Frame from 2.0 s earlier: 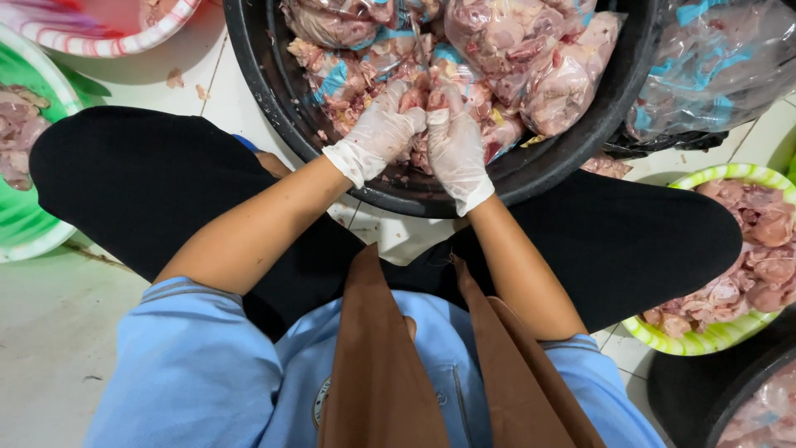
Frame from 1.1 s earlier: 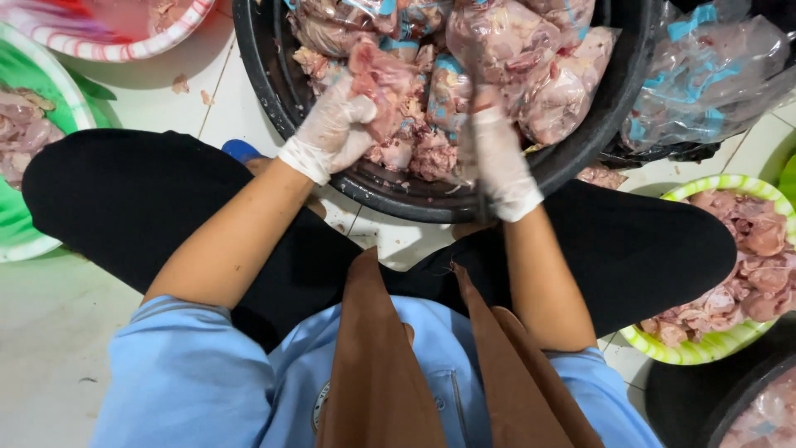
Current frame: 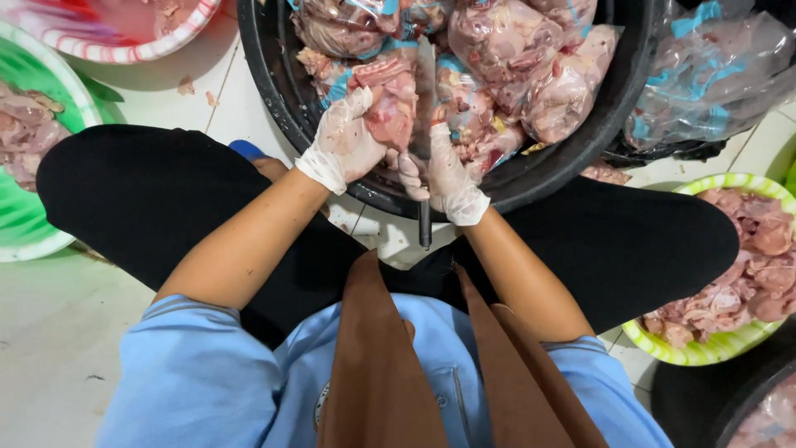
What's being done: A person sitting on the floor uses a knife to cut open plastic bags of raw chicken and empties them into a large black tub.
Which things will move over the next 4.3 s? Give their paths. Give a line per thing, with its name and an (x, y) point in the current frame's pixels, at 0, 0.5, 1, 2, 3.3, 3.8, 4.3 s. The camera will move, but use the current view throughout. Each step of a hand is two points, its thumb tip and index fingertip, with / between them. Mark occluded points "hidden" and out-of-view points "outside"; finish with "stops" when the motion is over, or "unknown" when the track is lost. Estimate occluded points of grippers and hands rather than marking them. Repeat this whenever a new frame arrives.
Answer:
kitchen knife: (425, 106) (473, 77) (437, 136) (468, 80) (277, 110) (303, 134) (318, 155)
raw chicken piece: (391, 102) (372, 93) (376, 100) (405, 139) (272, 124) (280, 125) (276, 116)
left hand: (376, 89)/(394, 89) (351, 66)/(365, 65) (361, 71)/(376, 71) (416, 121)/(419, 126) (281, 118)/(269, 112) (280, 114)/(263, 129) (261, 133)/(272, 133)
right hand: (445, 117)/(390, 158) (477, 89)/(452, 126) (425, 126)/(420, 97) (487, 93)/(451, 135) (304, 146)/(307, 119) (333, 176)/(325, 143) (357, 198)/(354, 157)

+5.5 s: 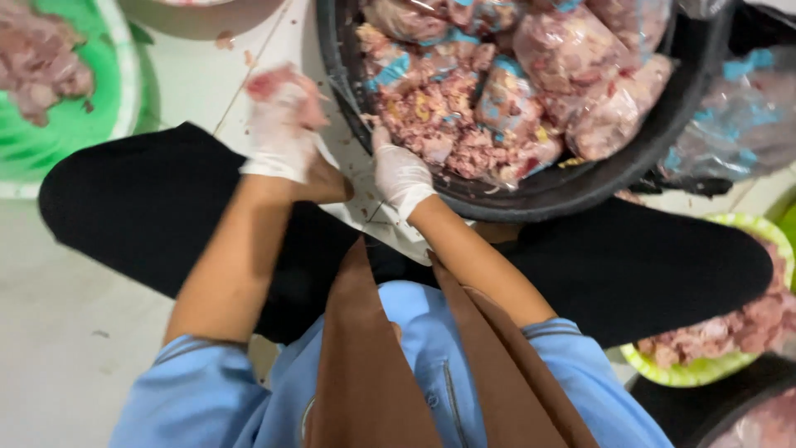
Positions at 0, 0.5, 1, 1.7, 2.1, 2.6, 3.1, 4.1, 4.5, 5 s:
kitchen knife: (357, 109) (492, 97) (653, 83) (682, 99) (588, 75) (585, 70) (583, 80) (583, 69) (547, 80) (526, 85)
clear chicken bag with blue print: (507, 100) (507, 100) (507, 117) (498, 134) (471, 115) (510, 106) (448, 108) (517, 109) (505, 114) (502, 116)
right hand: (386, 171)/(379, 126) (528, 170)/(522, 139) (646, 123)/(659, 106) (672, 118)/(687, 107) (586, 119)/(598, 89) (554, 105)/(559, 96) (567, 114)/(569, 111) (576, 117)/(571, 104) (548, 138)/(557, 128) (525, 140)/(535, 128)

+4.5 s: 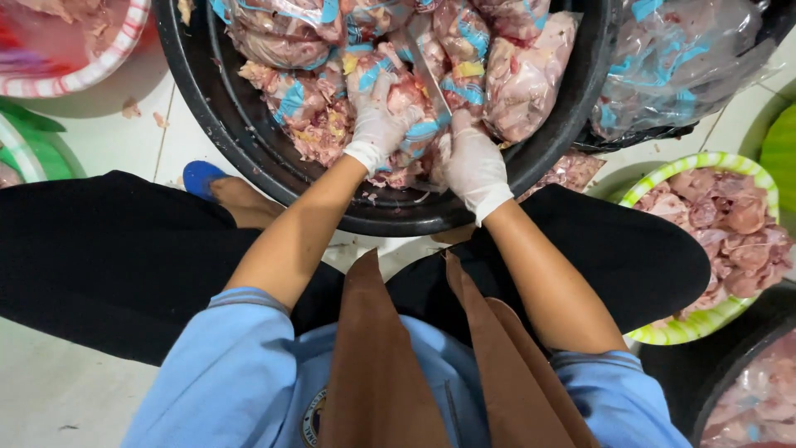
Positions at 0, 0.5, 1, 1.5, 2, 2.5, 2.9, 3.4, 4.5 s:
kitchen knife: (429, 85) (415, 91) (409, 79) (408, 85) (446, 71) (420, 128) (407, 128) (453, 75) (397, 146)
clear chicken bag with blue print: (410, 122) (403, 126) (400, 130) (407, 136) (407, 141) (404, 157) (397, 152) (399, 155) (396, 160)
left hand: (418, 109)/(384, 70) (422, 119)/(400, 90) (418, 141)/(402, 115) (422, 137)/(407, 110) (418, 152)/(396, 137) (415, 152)/(400, 140) (405, 161)/(392, 143) (412, 150)/(385, 151) (383, 145)/(378, 129)
right hand: (447, 144)/(456, 130) (429, 148)/(439, 133) (425, 137)/(434, 125) (427, 149)/(433, 133) (442, 128)/(450, 123) (423, 170)/(428, 160) (423, 177)/(425, 166) (452, 127)/(462, 110) (414, 203)/(421, 191)

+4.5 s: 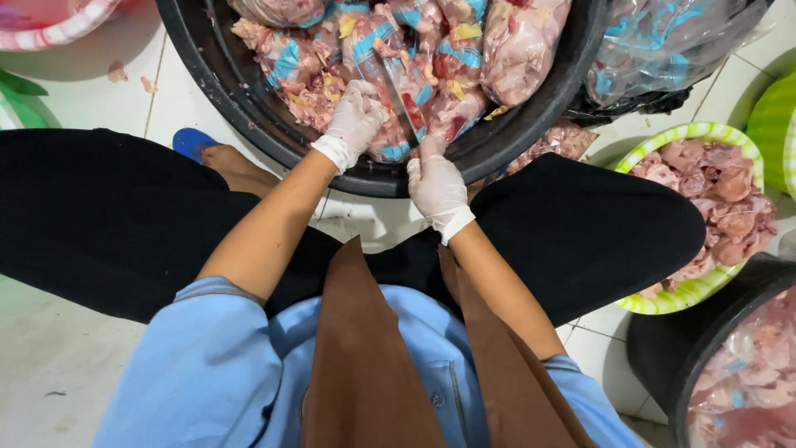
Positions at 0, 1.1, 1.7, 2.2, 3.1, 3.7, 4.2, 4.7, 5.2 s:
kitchen knife: (398, 102) (394, 98) (469, 51) (475, 60) (425, 27) (435, 8) (478, 5) outside outside
clear chicken bag with blue print: (396, 122) (384, 114) (384, 121) (407, 113) (388, 61) (424, 81) (463, 46) (592, 22) (648, 12)
left hand: (381, 111)/(376, 94) (380, 121)/(377, 92) (368, 96)/(350, 52) (397, 118)/(398, 84) (389, 88)/(377, 95) (401, 61)/(387, 39) (442, 7)/(427, 0) outside (386, 28)/(342, 17)
right hand: (414, 160)/(421, 150) (403, 148)/(407, 140) (459, 105)/(469, 90) (448, 111)/(463, 97) (406, 86)/(419, 79) (430, 119)/(441, 38) (469, 76)/(468, 23) unknown

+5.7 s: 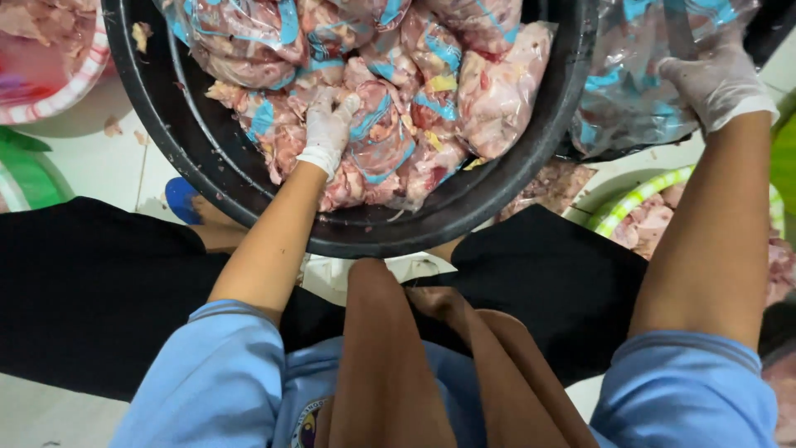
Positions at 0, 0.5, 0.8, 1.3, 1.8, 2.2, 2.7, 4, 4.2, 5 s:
kitchen knife: (679, 27) (382, 137) (365, 126) (371, 127) (374, 110) (375, 130) (375, 126) (372, 139) (376, 122) (464, 90)
clear chicken bag with blue print: (376, 129) (389, 148) (393, 145) (387, 149) (391, 163) (392, 157) (389, 157) (391, 158) (395, 150) (352, 103)
left hand: (355, 98)/(344, 100) (374, 137)/(379, 131) (378, 131)/(380, 124) (370, 132)/(374, 125) (379, 151)/(385, 153) (398, 166)/(398, 152) (373, 156)/(372, 142) (387, 162)/(393, 154) (399, 170)/(406, 164) (377, 167)/(403, 131)
right hand: (664, 61)/(688, 44) (417, 187)/(418, 176) (400, 179)/(409, 172) (396, 170)/(403, 161) (394, 158)/(402, 150) (395, 169)/(401, 156) (402, 179)/(409, 171) (395, 188)/(406, 185) (402, 179)/(410, 162) (475, 148)/(485, 139)

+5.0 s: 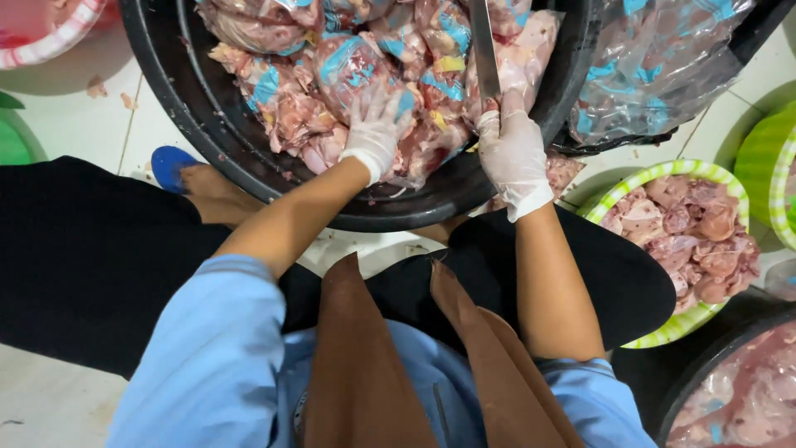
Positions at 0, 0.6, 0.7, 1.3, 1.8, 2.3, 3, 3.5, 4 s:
kitchen knife: (485, 52) (515, 59) (506, 50) (396, 62) (443, 58) (467, 33) (447, 34) (512, 70) hidden
clear chicken bag with blue print: (357, 77) (353, 65) (369, 84) (350, 91) (355, 111) (379, 111) (399, 52) (461, 64) hidden
left hand: (382, 139)/(410, 104) (367, 85)/(390, 49) (363, 45)/(344, 5) (338, 88)/(308, 64) (326, 93)/(295, 84) (370, 94)/(364, 58) (368, 39)/(365, 64) unknown
right hand: (492, 110)/(500, 104) (514, 105)/(521, 94) (503, 100)/(515, 89) (391, 124)/(395, 101) (412, 99)/(422, 70) (427, 89)/(447, 69) (413, 59)/(411, 37) (439, 56)/(469, 53) (788, 29)/(788, 44)

